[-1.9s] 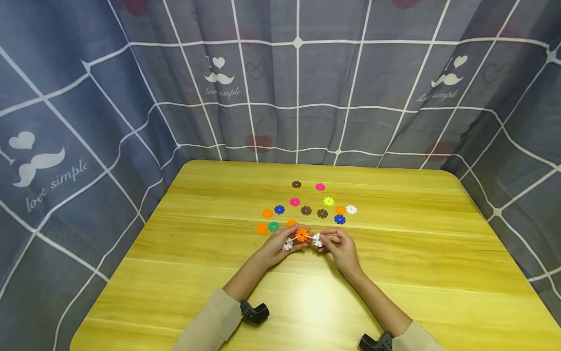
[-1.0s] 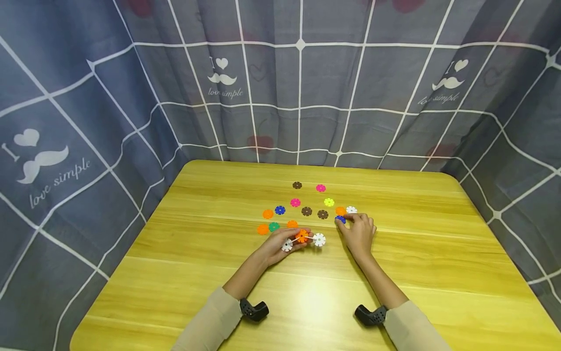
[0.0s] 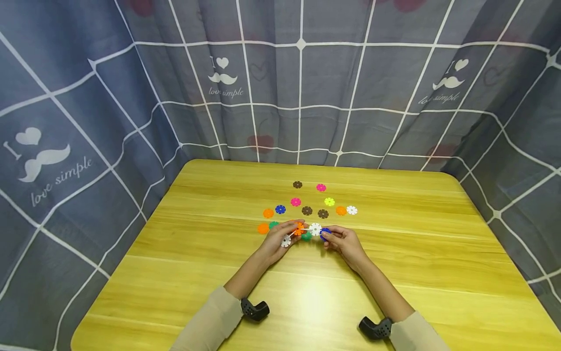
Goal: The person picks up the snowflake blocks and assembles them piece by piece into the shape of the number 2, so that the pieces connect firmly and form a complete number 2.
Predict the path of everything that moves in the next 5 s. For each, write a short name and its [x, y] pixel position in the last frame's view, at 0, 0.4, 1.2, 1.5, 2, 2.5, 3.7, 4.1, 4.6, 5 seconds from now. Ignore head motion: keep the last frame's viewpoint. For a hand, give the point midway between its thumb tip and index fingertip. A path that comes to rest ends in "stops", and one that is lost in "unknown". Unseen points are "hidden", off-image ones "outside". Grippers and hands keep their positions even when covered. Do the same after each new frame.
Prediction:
white and orange snowflake block assembly: [300, 232] [298, 239] [294, 242] [296, 242] [298, 244] [298, 244] [293, 245] [291, 246] [291, 244] [298, 229]
blue snowflake block: [325, 232] [324, 235] [317, 235] [315, 236] [316, 235] [317, 236] [316, 237] [314, 240] [312, 237] [321, 232]
left hand: [299, 225] [304, 229] [303, 231] [304, 231] [306, 232] [307, 232] [304, 236] [302, 239] [302, 236] [300, 223]
right hand: [321, 234] [319, 237] [317, 238] [317, 241] [317, 243] [317, 243] [316, 241] [315, 244] [314, 242] [322, 237]

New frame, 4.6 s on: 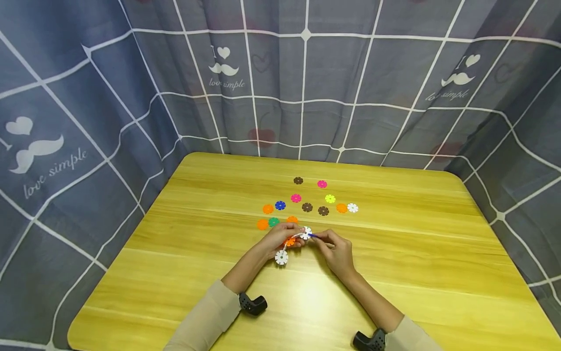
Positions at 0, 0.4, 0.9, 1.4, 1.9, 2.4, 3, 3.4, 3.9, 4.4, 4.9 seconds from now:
white and orange snowflake block assembly: [291, 242] [298, 227] [304, 232] [310, 227] [313, 240] [316, 238] [317, 237] [316, 238] [316, 243] [321, 238] [320, 237]
blue snowflake block: [313, 236] [322, 231] [322, 241] [323, 252] [323, 263] [326, 262] [328, 262] [330, 263] [333, 265] [333, 262] [327, 262]
left hand: [302, 234] [300, 220] [303, 229] [301, 227] [305, 236] [302, 232] [304, 233] [309, 238] [312, 244] [310, 237] [312, 239]

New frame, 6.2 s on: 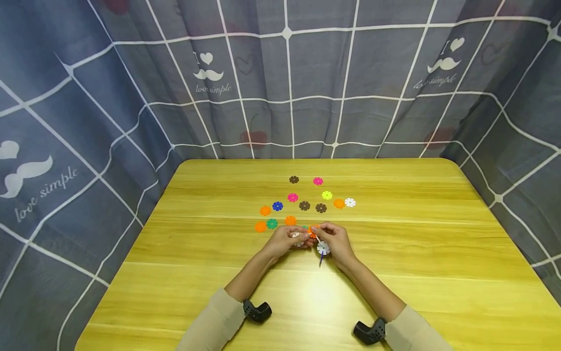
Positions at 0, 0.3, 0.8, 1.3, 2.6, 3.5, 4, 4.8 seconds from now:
white and orange snowflake block assembly: [312, 235] [312, 235] [306, 223] [296, 219] [325, 243] [311, 245] [310, 246] [294, 233]
blue snowflake block: [321, 258] [321, 258] [319, 244] [317, 231] [331, 264] [324, 269] [329, 265] [318, 236]
left hand: [308, 237] [308, 236] [300, 226] [287, 216] [295, 243] [301, 241] [302, 243] [292, 227]
right hand: [311, 231] [310, 232] [315, 217] [312, 226] [320, 238] [309, 243] [307, 244] [311, 228]

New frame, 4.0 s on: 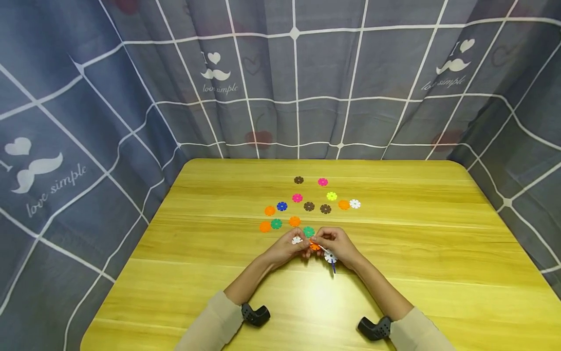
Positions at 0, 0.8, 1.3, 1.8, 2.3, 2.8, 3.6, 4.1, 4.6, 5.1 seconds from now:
white and orange snowflake block assembly: [315, 247] [299, 234] [284, 241] [278, 240] [275, 242] [274, 242] stops
blue snowflake block: [334, 266] [323, 237] [308, 239] [302, 233] [295, 228] [295, 230] [297, 231] [297, 233] stops
left hand: [306, 244] [297, 228] [295, 235] [291, 231] [285, 230] [292, 231] [293, 232] stops
right hand: [312, 244] [316, 229] [310, 229] [305, 232] [308, 233] [308, 230] [305, 233] [301, 239] stops

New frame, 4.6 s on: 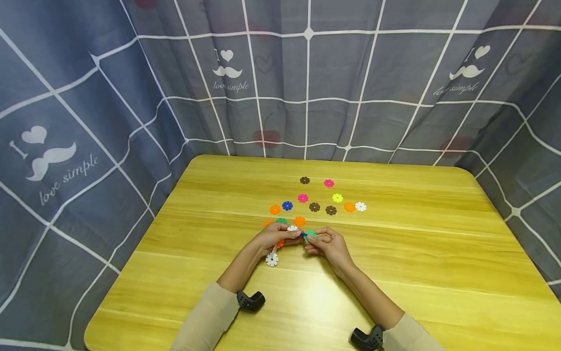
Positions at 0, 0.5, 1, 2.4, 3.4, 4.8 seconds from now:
white and orange snowflake block assembly: [280, 244] [277, 244] [276, 245] [265, 233] [271, 242] [270, 250]
blue snowflake block: [303, 235] [301, 236] [300, 237] [282, 217] [287, 224] [285, 228]
green snowflake block: [309, 235] [307, 239] [306, 240] [289, 214] [296, 221] [293, 224]
left hand: [299, 235] [297, 236] [296, 238] [281, 216] [288, 220] [291, 225]
right hand: [309, 238] [309, 240] [307, 240] [303, 227] stops

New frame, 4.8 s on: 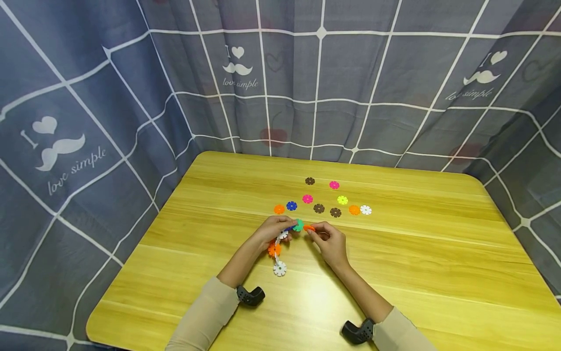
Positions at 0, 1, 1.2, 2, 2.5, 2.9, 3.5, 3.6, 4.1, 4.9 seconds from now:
orange snowflake block: [309, 228] [307, 231] [307, 231] [305, 232] [301, 230] [299, 232] [301, 233] [300, 233] [299, 230] [298, 227]
white snowflake block: [366, 210] [366, 210] [366, 210] [366, 210] [366, 210] [366, 210] [366, 210] [366, 210] [370, 211] [318, 228]
right hand: [308, 231] [305, 235] [305, 236] [304, 237] [308, 231] [349, 209] [369, 211] [368, 210] [372, 211] [320, 228]

